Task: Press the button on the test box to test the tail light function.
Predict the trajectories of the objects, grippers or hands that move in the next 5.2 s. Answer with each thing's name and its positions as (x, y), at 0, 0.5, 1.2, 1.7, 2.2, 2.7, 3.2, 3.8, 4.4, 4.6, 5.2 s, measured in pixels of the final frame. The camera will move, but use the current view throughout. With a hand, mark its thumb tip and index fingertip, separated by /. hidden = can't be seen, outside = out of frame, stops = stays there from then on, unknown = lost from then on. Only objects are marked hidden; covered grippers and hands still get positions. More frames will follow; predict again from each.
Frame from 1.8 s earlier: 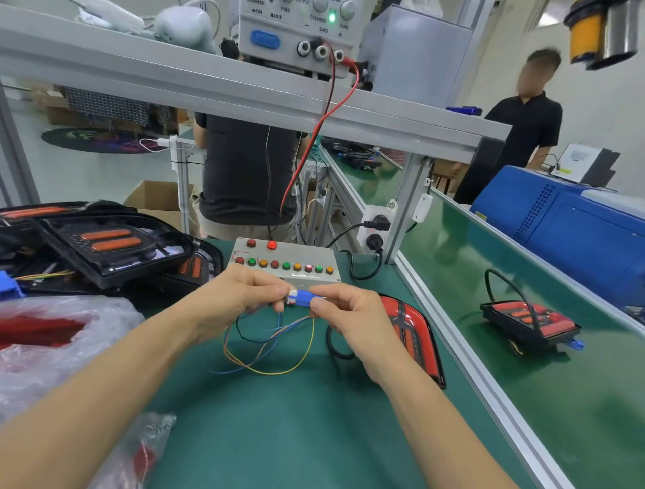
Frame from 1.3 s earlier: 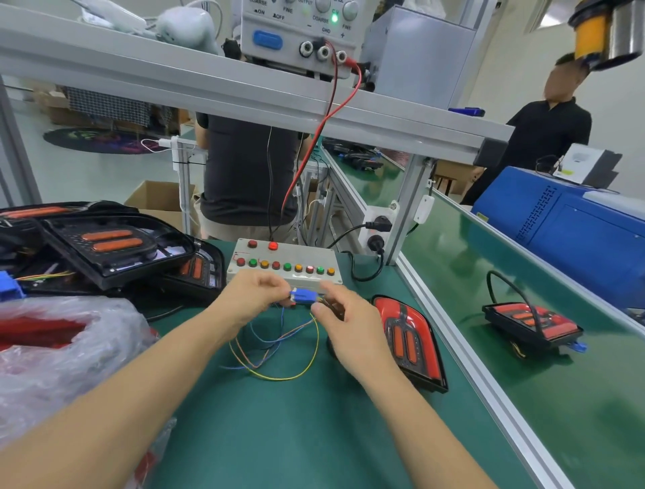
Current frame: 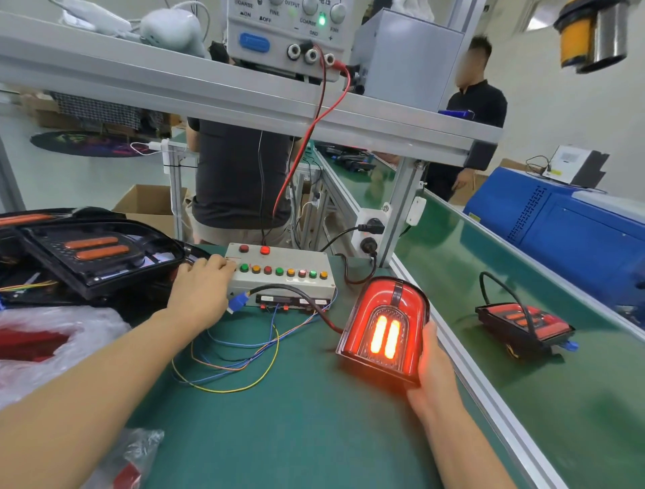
red and black tail light with cable: (384, 333) (386, 333) (382, 331) (382, 331) (384, 331) (384, 333) (383, 332) (390, 338) (400, 343) stops
left hand: (220, 286)/(234, 255) (226, 279)/(236, 255) (335, 299)/(306, 265) (338, 307)/(311, 267) (336, 306)/(312, 269) (336, 306)/(312, 270) (337, 302)/(316, 269) (337, 290)/(317, 267) (226, 322)/(213, 310) (230, 315)/(225, 307) (238, 301)/(239, 281)
right hand: (425, 318)/(398, 323) (426, 322)/(400, 322) (419, 322)/(394, 324) (420, 322)/(393, 320) (424, 322)/(399, 317) (425, 324)/(400, 319) (424, 323)/(400, 318) (423, 324)/(406, 330) (364, 293)/(371, 272) (289, 305)/(289, 279) (317, 315)/(303, 298)

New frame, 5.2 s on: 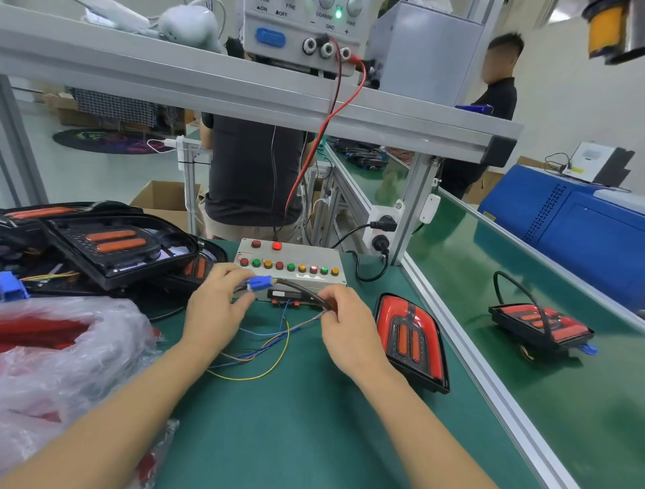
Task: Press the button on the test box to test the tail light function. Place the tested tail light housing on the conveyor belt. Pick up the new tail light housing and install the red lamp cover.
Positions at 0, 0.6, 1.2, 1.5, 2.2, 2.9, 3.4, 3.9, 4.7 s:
red and black tail light with cable: (411, 341) (411, 341) (406, 338) (404, 338) (484, 298) (612, 389) stops
black tail light housing with cable: (117, 245) (117, 245) (117, 245) (117, 245) (117, 245) (117, 245) (117, 245) (117, 245) (133, 238)
left hand: (251, 295)/(252, 276) (258, 285)/(269, 279) (382, 326)/(362, 299) (382, 326)/(384, 324) (393, 317)/(384, 299) (374, 348)/(369, 323) (223, 237)/(229, 228) (167, 300)/(193, 241) (152, 269)/(134, 221)
right hand: (328, 311)/(314, 294) (315, 278)/(316, 281) (435, 319)/(430, 330) (430, 326)/(422, 340) (500, 300)/(507, 287) (632, 388)/outside unknown

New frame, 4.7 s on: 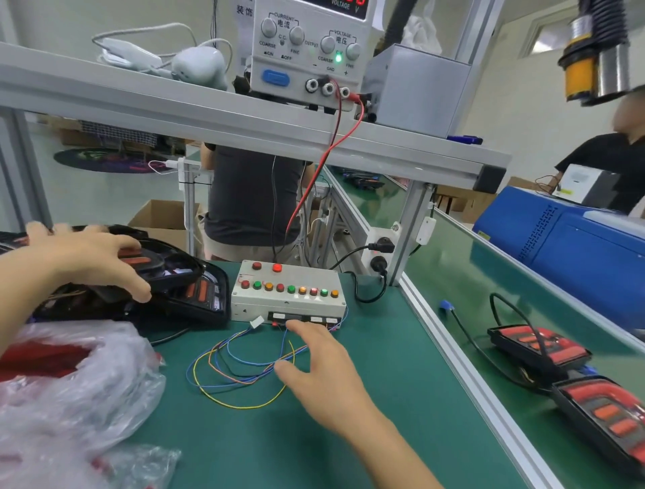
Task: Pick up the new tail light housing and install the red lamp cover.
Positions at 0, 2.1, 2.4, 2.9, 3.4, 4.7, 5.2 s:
black tail light housing with cable: (136, 262) (405, 328) (368, 356) (365, 362) hidden hidden (365, 374)
left hand: (154, 293)/(137, 244) (147, 262)/(134, 271) (272, 259)/(263, 264) (190, 324)/(174, 307) unknown
right hand: (279, 356)/(283, 313) (412, 327)/(395, 318) (374, 354)/(359, 351) (370, 357)/(358, 359) unknown

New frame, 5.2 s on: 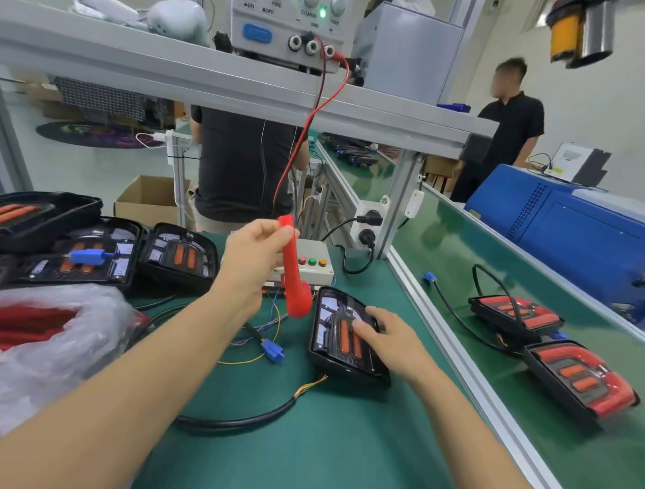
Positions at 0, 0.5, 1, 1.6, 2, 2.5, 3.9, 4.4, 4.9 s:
black tail light housing with cable: (348, 337) (355, 357) (346, 335) (323, 343) (307, 348) (307, 347) hidden hidden (354, 341)
curved red lamp cover: (292, 269) (359, 270) (387, 317) (359, 319) (339, 315) (335, 310) hidden hidden (370, 333)
left hand: (291, 231)/(294, 232) (362, 316)/(375, 308) (321, 323)/(322, 319) (322, 278)/(327, 294) (320, 276)/(320, 286) (322, 276)/(317, 280) unknown
right hand: (353, 321)/(354, 320) (361, 279)/(344, 290) (395, 341)/(389, 347) (365, 344)/(362, 328) (336, 374)/(353, 348) (329, 375)/(348, 338) unknown

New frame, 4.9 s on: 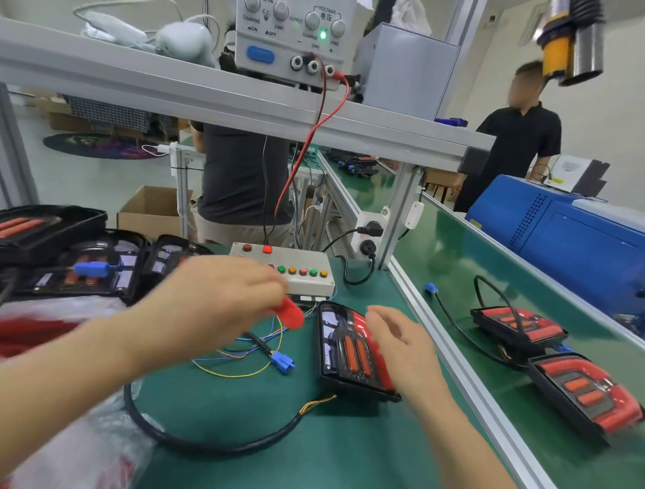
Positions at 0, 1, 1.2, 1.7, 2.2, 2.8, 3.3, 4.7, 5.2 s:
black tail light housing with cable: (356, 353) (340, 349) (335, 350) (351, 338) (340, 331) (337, 321) (332, 327) hidden (427, 302)
curved red lamp cover: (372, 345) hidden hidden (376, 332) (361, 314) (360, 303) (355, 310) hidden (418, 284)
curved red lamp cover: hidden (366, 307) (362, 312) (323, 321) (320, 319) (311, 312) (298, 321) hidden (440, 305)

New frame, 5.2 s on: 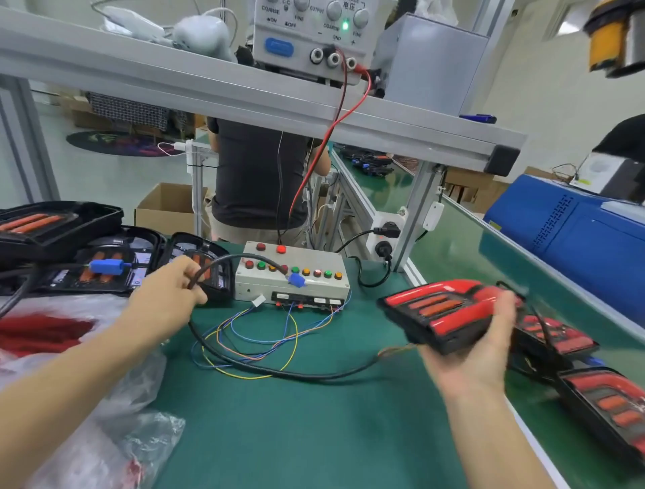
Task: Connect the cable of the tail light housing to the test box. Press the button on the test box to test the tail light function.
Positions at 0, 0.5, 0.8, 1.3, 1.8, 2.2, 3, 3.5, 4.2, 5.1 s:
black tail light housing with cable: (450, 311) (396, 339) (402, 332) (402, 332) (402, 332) (402, 332) (402, 332) (402, 332) (391, 331) (392, 330)
curved red lamp cover: (438, 289) (422, 339) (428, 335) (428, 335) (428, 335) (428, 335) (428, 335) (428, 335) (427, 335) (422, 324)
curved red lamp cover: (467, 315) (374, 323) (386, 312) (386, 312) (386, 312) (386, 312) (386, 312) (386, 312) (372, 315) (368, 314)
coloured test wires with white connector: (250, 343) (250, 343) (250, 343) (259, 342) (267, 356) (266, 356) (275, 350) (269, 328) stops
left hand: (198, 296)/(201, 285) (232, 278)/(231, 282) (255, 271)/(255, 269) (247, 303)/(247, 301) (281, 302)/(294, 286) (277, 302)/(290, 295) (285, 306)/(295, 293) (280, 206)/(297, 194) (242, 270)/(242, 256) (237, 277)/(248, 255)
right hand: (498, 289)/(458, 278) (428, 318)/(448, 311) (308, 344)/(316, 333) (368, 291)/(355, 293) (326, 292)/(330, 291) (315, 290)/(315, 294) (308, 298)/(308, 299) (301, 287)/(307, 290) (424, 331)/(421, 343) (432, 322)/(394, 319)

